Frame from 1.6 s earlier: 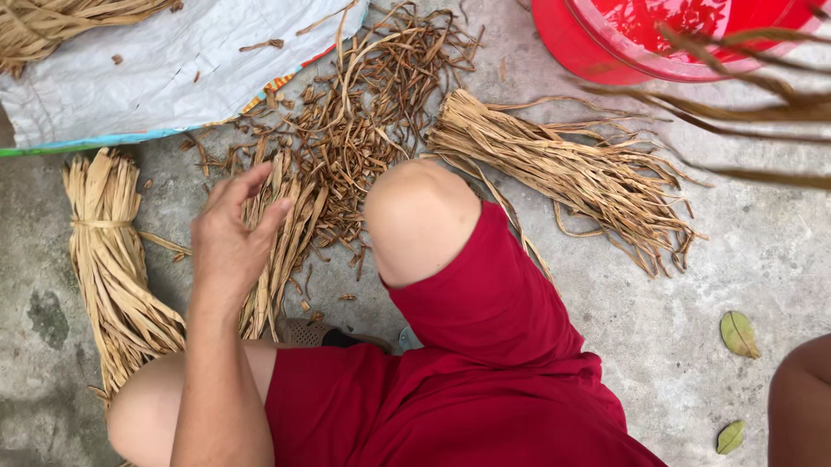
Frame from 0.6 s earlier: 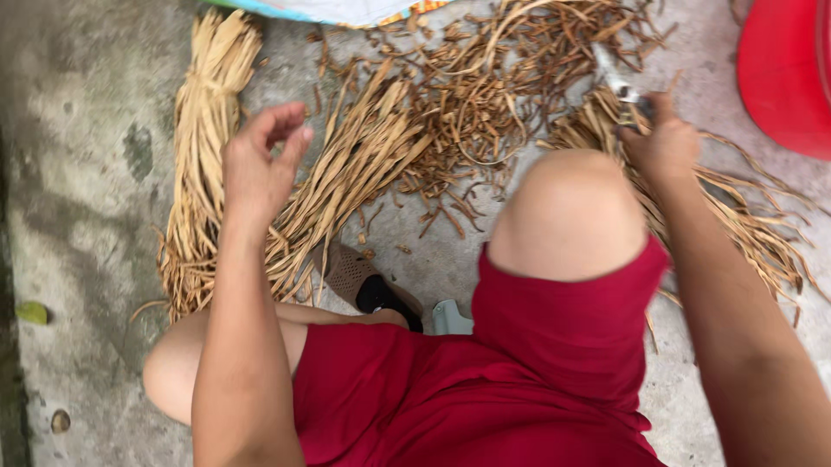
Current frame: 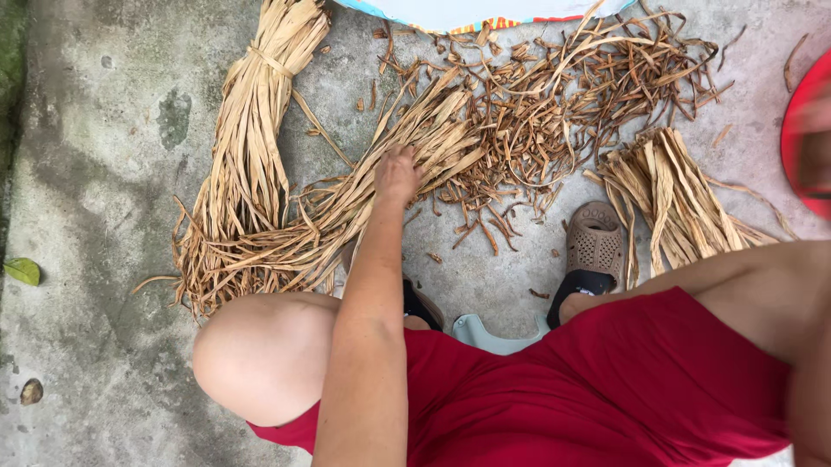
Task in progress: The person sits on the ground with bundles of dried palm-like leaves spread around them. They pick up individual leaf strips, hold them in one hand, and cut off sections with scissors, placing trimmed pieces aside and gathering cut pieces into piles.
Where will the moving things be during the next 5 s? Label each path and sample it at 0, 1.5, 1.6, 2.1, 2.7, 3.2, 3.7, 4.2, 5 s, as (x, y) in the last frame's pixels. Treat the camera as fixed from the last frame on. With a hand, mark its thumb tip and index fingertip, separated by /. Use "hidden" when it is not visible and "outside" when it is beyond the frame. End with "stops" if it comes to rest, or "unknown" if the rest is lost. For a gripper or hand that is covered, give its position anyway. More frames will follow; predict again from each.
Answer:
large metal scissors: hidden (741, 76) (697, 93) (581, 117) (589, 122) (590, 122) (588, 121) (595, 119) (800, 12)
bunch of dried leaf strips: (393, 169) (389, 120) (398, 104) (431, 90) (416, 69) (417, 67) (415, 64) (431, 87) (483, 119)
left hand: (426, 170)/(411, 145) (409, 113)/(414, 100) (419, 113)/(421, 105) (468, 112)/(465, 99) (450, 77)/(444, 61) (451, 71)/(446, 56) (450, 68)/(449, 56) (470, 98)/(467, 89) (502, 140)/(503, 138)
right hand: (757, 99)/(736, 69) (705, 133)/(682, 102) (663, 155)/(654, 106) (573, 184)/(578, 106) (583, 183)/(587, 111) (583, 179)/(587, 117) (578, 182)/(577, 134) (577, 186)/(601, 105) (671, 84)/(723, 17)

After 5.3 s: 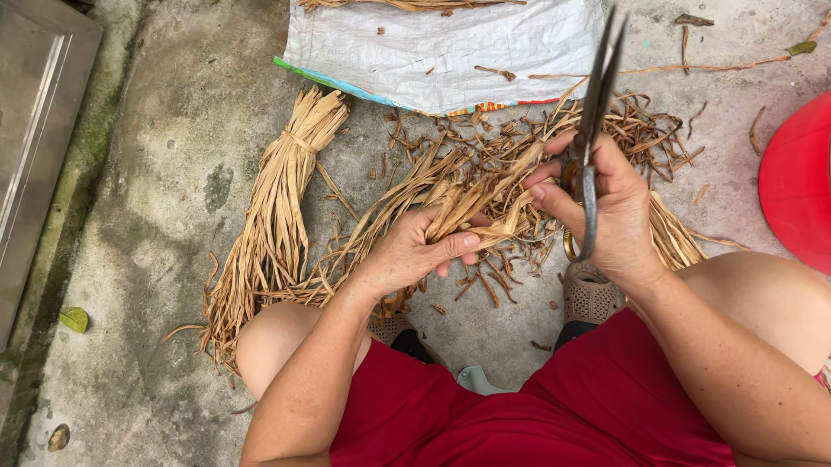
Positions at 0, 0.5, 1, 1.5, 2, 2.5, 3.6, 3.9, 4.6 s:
large metal scissors: (586, 143) (621, 121) (621, 115) (613, 106) (600, 116) (568, 131) (521, 214) (528, 207) (506, 208)
bunch of dried leaf strips: (470, 210) (447, 192) (468, 199) (477, 211) (486, 220) (480, 224) (447, 218) (430, 207) (450, 215)
left hand: (474, 237)/(483, 224) (451, 206)/(456, 200) (468, 212)/(477, 205) (476, 228)/(490, 226) (482, 232)/(499, 241) (473, 214)/(490, 187) (443, 210)/(462, 204) (426, 200)/(446, 204) (454, 206)/(449, 194)
right hand: (539, 187)/(557, 146) (548, 175)/(574, 134) (544, 166)/(575, 126) (550, 166)/(576, 112) (544, 181)/(563, 123) (518, 199)/(536, 145) (517, 261)/(514, 205) (516, 248)/(517, 207) (500, 258)/(509, 194)

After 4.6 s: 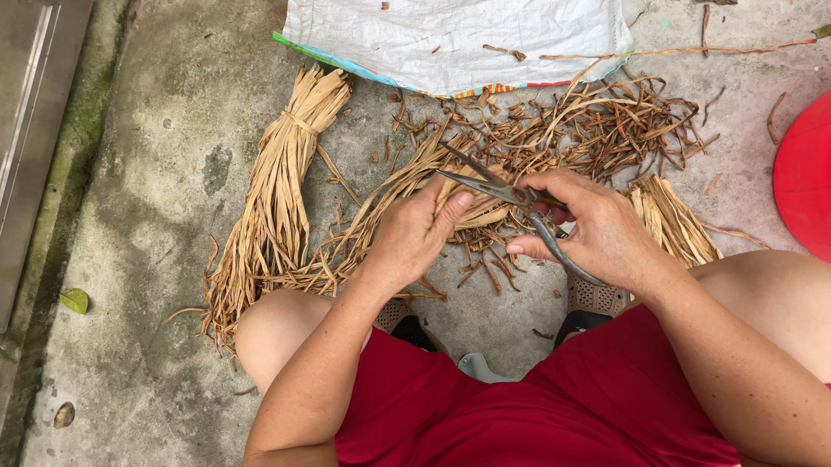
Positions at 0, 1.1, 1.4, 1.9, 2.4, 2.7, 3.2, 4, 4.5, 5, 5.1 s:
large metal scissors: (521, 198) (557, 180) (536, 184) (558, 189) (471, 269) (441, 264) (468, 234) (533, 290) (807, 317) outside outside
bunch of dried leaf strips: (461, 205) (341, 169) (357, 196) (242, 196) (230, 202) (221, 209) (226, 209) (481, 262) (773, 346) outside outside
left hand: (466, 196)/(461, 182) (355, 145)/(366, 135) (332, 155)/(350, 152) (161, 179)/(183, 167) (119, 194)/(144, 177) (116, 199)/(148, 182) (175, 180)/(200, 172) (504, 285)/(524, 250) (606, 332)/(621, 273) (530, 231)/(526, 203) (518, 228)/(515, 201)
right hand: (513, 251)/(524, 184) (526, 225)/(540, 166) (510, 226)/(524, 174) (539, 209)/(534, 191) (465, 279)/(471, 287) (442, 267)/(440, 285) (438, 250)/(454, 240) (502, 282)/(539, 270) unknown

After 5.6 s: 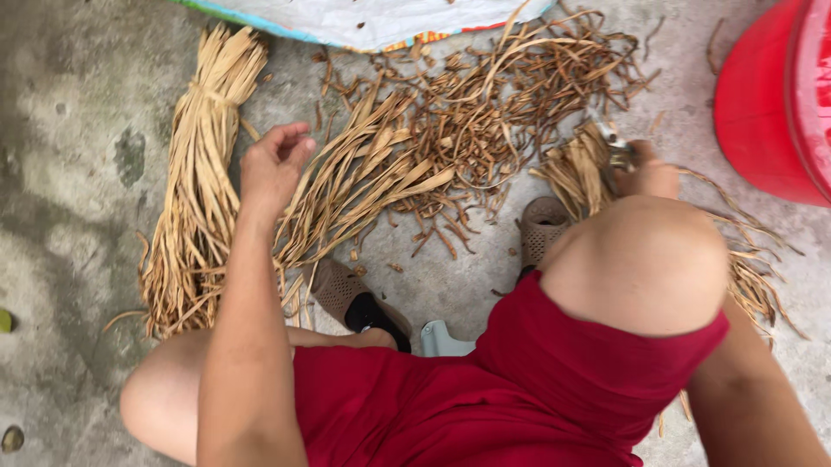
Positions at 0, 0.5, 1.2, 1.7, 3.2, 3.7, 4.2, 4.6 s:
large metal scissors: (617, 147) (590, 126) (516, 71) (453, 109) (415, 107) (440, 100) (399, 142) (396, 134)
bunch of dried leaf strips: hidden (289, 154) (286, 121) (250, 108) (235, 78) (258, 87) (270, 80) (302, 87)
left hand: (310, 145)/(302, 128) (300, 147)/(282, 129) (295, 132)/(289, 124) (268, 146)/(286, 134) (267, 103)/(273, 89) (289, 118)/(291, 101) (259, 101)/(297, 91) (278, 111)/(309, 106)
right hand: (615, 170)/(634, 141) (578, 116)/(584, 80) (505, 121)/(502, 91) (436, 165)/(433, 122) (402, 167)/(404, 91) (423, 149)/(425, 109) (388, 200)/(391, 123) (391, 192)/(396, 128)

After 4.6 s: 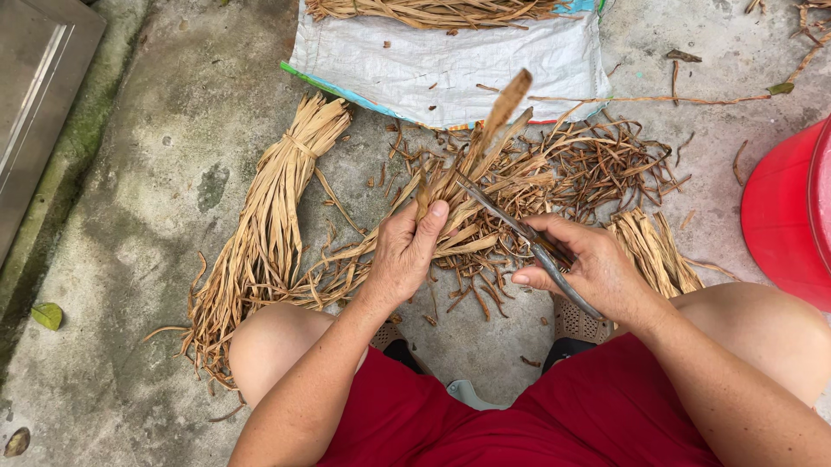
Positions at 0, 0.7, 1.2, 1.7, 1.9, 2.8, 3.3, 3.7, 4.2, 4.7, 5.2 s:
large metal scissors: (526, 233) (525, 235) (524, 246) (542, 236) (540, 235) (565, 231) (524, 252) (567, 239) (608, 177) (611, 175) (591, 180)
bunch of dried leaf strips: (457, 188) (480, 202) (481, 209) (447, 193) (452, 202) (460, 225) (468, 235) (464, 230) (475, 242) (498, 251) (496, 255)
left hand: (440, 206)/(452, 200) (460, 229)/(453, 194) (455, 233)/(455, 205) (428, 217)/(424, 194) (436, 226)/(429, 197) (441, 226)/(453, 212) (456, 241)/(450, 219) (454, 237)/(461, 224) (475, 269)/(484, 266) (487, 267)/(501, 276) (483, 256)/(502, 241)
right hand: (517, 281)/(523, 228) (517, 282)/(524, 234) (515, 284)/(521, 251) (527, 275)/(535, 241) (524, 276)/(537, 241) (537, 268)/(547, 237) (515, 301)/(530, 240) (545, 270)/(549, 236) (556, 237)/(571, 180) (547, 237)/(570, 182) (537, 239)/(557, 192)

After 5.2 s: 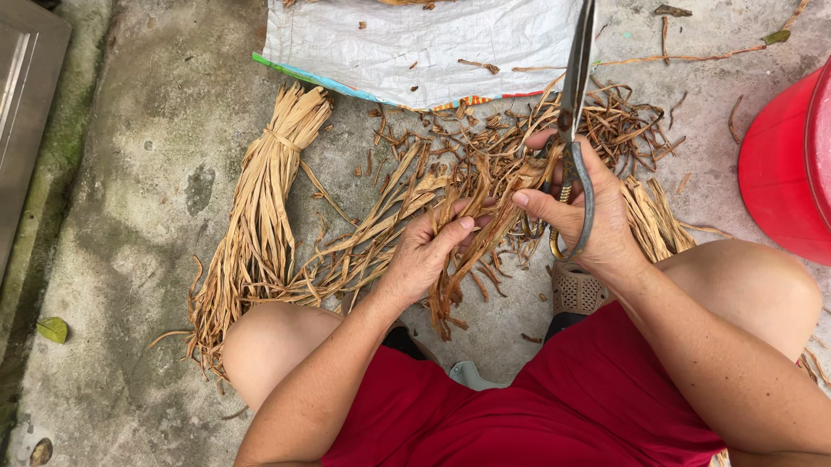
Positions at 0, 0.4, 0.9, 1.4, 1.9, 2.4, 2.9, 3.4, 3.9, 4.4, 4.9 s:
large metal scissors: (567, 130) (546, 145) (536, 140) (538, 145) (514, 201) (513, 201) (526, 193) (517, 190) (493, 215) (526, 179) (507, 171)
bunch of dried leaf strips: (478, 218) (479, 226) (476, 221) (455, 209) (422, 198) (410, 191) (424, 197) (432, 205) (429, 229) (459, 221) (462, 213)
left hand: (465, 220)/(485, 204) (467, 211)/(489, 201) (499, 228)/(488, 189) (473, 209)/(479, 189) (435, 193)/(440, 183) (426, 190)/(432, 179) (433, 200)/(441, 199) (456, 218)/(458, 211) (472, 237)/(464, 227) (487, 228)/(482, 220) (493, 225)/(486, 199)
right hand: (518, 197)/(534, 146) (503, 200)/(517, 154) (496, 199)/(507, 154) (509, 198)/(514, 150) (508, 249)/(511, 193) (507, 249)/(511, 193) (515, 234)/(513, 197) (502, 235)/(508, 184) (503, 256)/(507, 195) (500, 220)/(512, 163) (484, 210)/(500, 161)

